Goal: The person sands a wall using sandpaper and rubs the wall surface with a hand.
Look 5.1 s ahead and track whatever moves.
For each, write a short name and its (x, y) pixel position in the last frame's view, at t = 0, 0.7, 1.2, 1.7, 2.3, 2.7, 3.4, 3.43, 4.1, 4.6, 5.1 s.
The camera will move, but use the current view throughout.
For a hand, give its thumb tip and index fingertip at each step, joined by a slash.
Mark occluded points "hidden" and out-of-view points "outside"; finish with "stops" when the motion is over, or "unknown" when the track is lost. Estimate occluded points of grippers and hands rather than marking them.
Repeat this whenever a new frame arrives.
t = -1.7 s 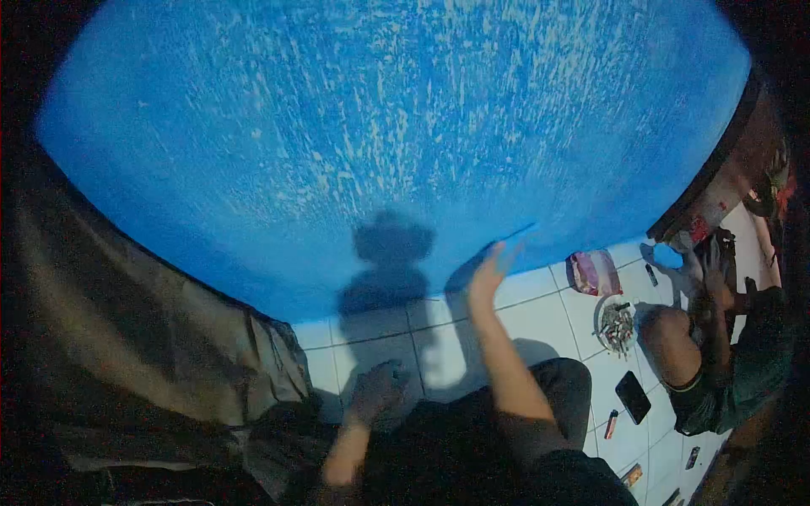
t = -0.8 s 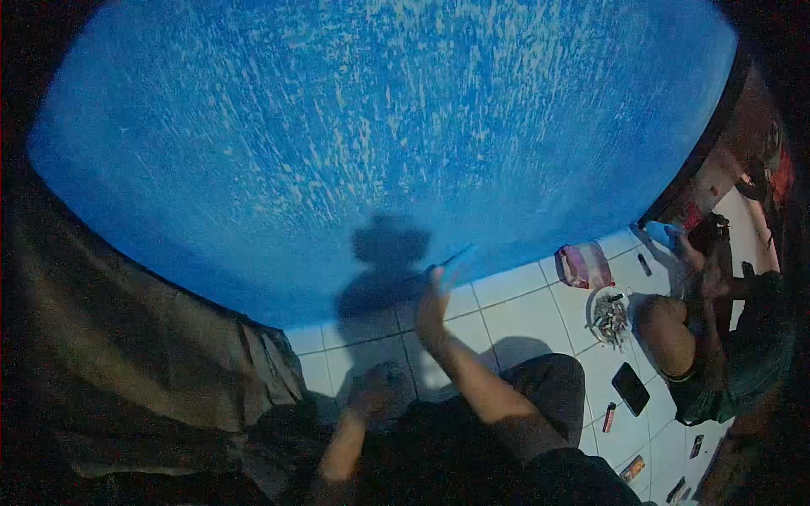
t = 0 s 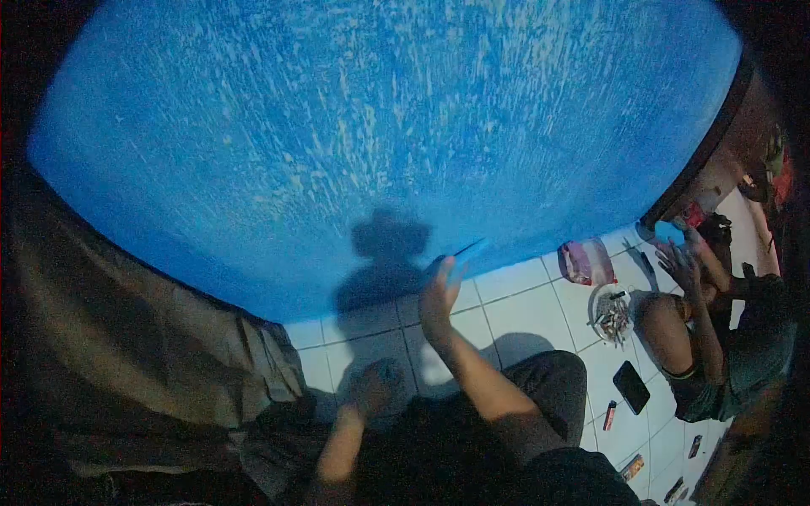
blue-dusted sandpaper sheet: (467, 253) (484, 250) (471, 252) (463, 255) (464, 254) (496, 249) (488, 250) (496, 248) (464, 257) (455, 259) (484, 251)
right hand: (450, 257)/(470, 257) (464, 245)/(471, 244) (461, 246)/(486, 249) (456, 249)/(476, 250) (452, 250)/(480, 252) (488, 242)/(502, 244) (483, 243)/(500, 247) (489, 241)/(505, 245) (463, 253)/(488, 247) (453, 259)/(478, 252) (470, 250)/(477, 244)

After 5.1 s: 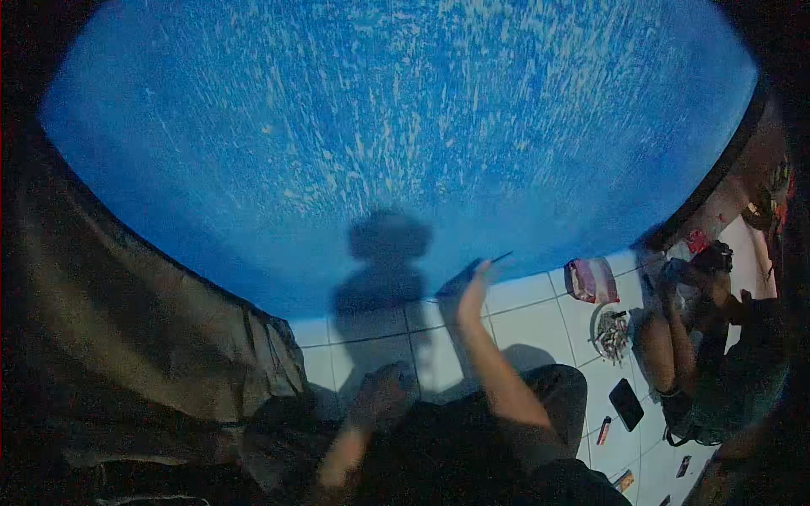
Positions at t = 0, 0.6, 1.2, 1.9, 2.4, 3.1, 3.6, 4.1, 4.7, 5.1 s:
blue-dusted sandpaper sheet: (496, 263) (455, 267) (458, 280) (461, 277) (469, 270) (488, 271) (519, 261) (527, 258) stops
right hand: (484, 261)/(490, 255) (427, 288)/(448, 263) (428, 298)/(455, 272) (431, 298)/(452, 270) (440, 285)/(465, 262) (480, 263)/(505, 263) (518, 253)/(521, 248) (525, 255)/(524, 249) (534, 254)/(532, 249) (528, 258)/(536, 252)

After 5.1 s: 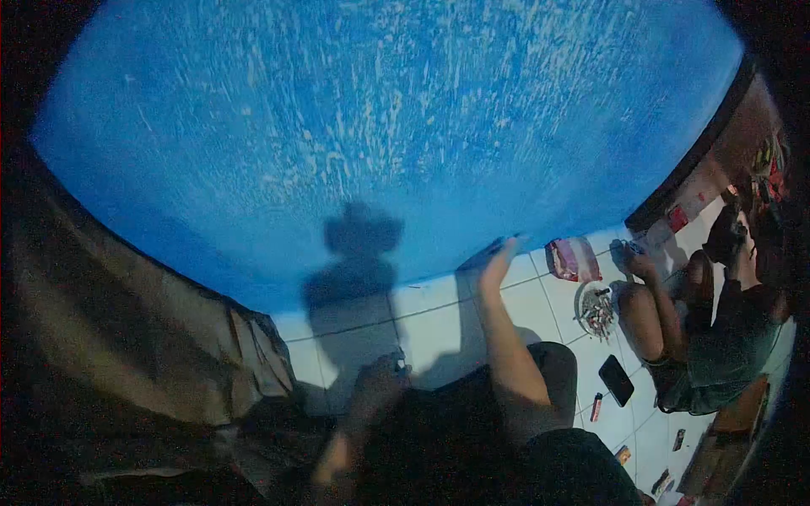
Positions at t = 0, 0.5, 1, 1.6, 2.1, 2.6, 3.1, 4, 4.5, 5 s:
blue-dusted sandpaper sheet: (508, 244) (496, 244) (516, 240) (509, 233) (519, 231) (500, 240) (500, 238) (524, 222) (507, 238) (515, 229)
right hand: (509, 238)/(517, 232) (505, 238)/(511, 231) (531, 231)/(509, 219) (512, 230)/(511, 224) (508, 218)/(521, 219) (478, 235)/(506, 228) (480, 234)/(507, 228) (490, 233)/(523, 216) (478, 243)/(511, 226) (480, 238)/(516, 219)

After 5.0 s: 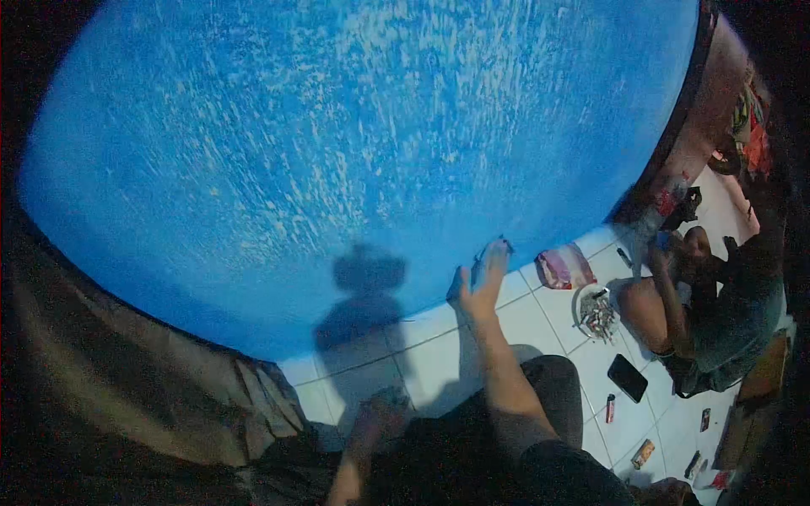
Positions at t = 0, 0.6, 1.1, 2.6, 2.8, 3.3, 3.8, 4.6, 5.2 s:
blue-dusted sandpaper sheet: (495, 252) (489, 257) (459, 268) (439, 291) (447, 286) (435, 291) (492, 272) (442, 285) (459, 282)
right hand: (461, 267)/(495, 242) (472, 255)/(496, 243) (440, 267)/(463, 256) (434, 287)/(427, 282) (446, 280)/(449, 273) (424, 284)/(434, 282) (500, 261)/(476, 249) (452, 273)/(448, 276) (462, 271)/(461, 267)

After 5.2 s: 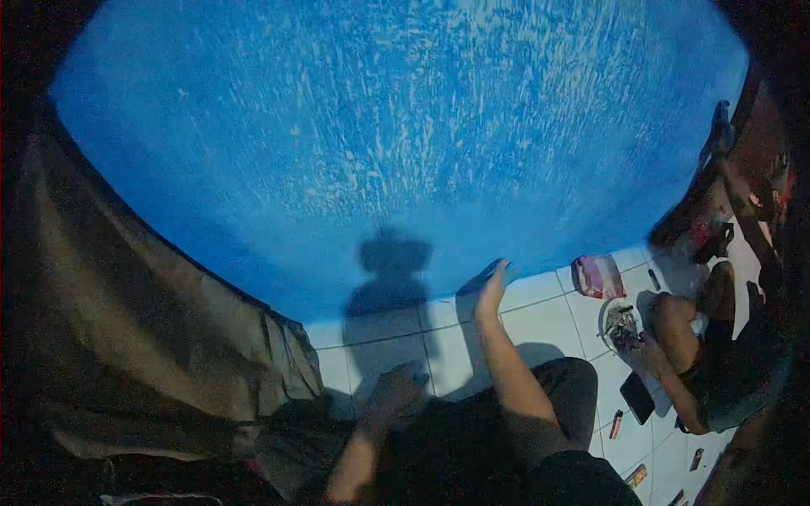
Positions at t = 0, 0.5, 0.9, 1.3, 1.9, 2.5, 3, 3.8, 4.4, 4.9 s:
blue-dusted sandpaper sheet: (501, 269) (506, 274) (532, 268) (468, 286) (500, 272) (494, 271) (500, 275) (497, 284) (495, 284) (493, 276)
right hand: (508, 259)/(505, 256) (496, 261)/(517, 263) (542, 257)/(523, 243) (451, 281)/(476, 276) (496, 259)/(507, 263) (530, 249)/(500, 244) (548, 255)/(518, 244) (534, 257)/(503, 247) (537, 260)/(502, 252) (539, 252)/(508, 244)

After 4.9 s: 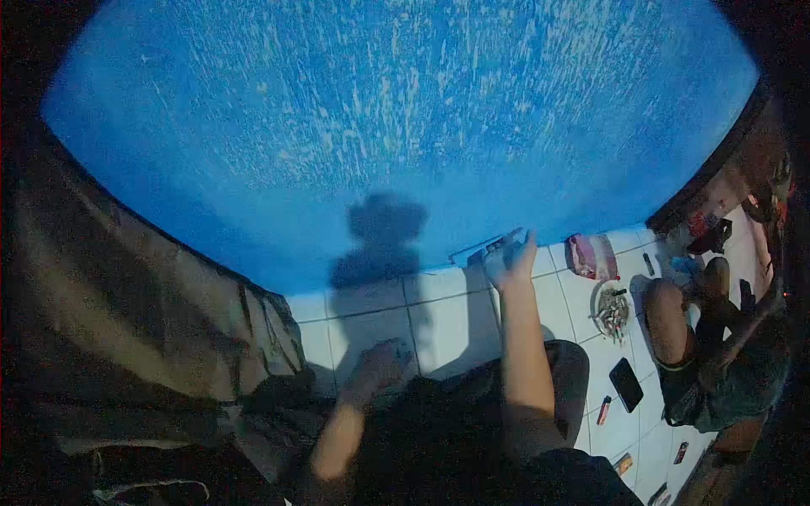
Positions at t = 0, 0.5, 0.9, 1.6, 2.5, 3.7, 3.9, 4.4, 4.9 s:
blue-dusted sandpaper sheet: (483, 249) (487, 258) (487, 256) (481, 258) (452, 255) (462, 251) stops
right hand: (533, 227)/(501, 216) (530, 232)/(495, 222) (524, 230)/(491, 222) (516, 232)/(484, 224) (499, 233)/(460, 225) (495, 229)/(473, 228) (510, 226)/(476, 214) stops

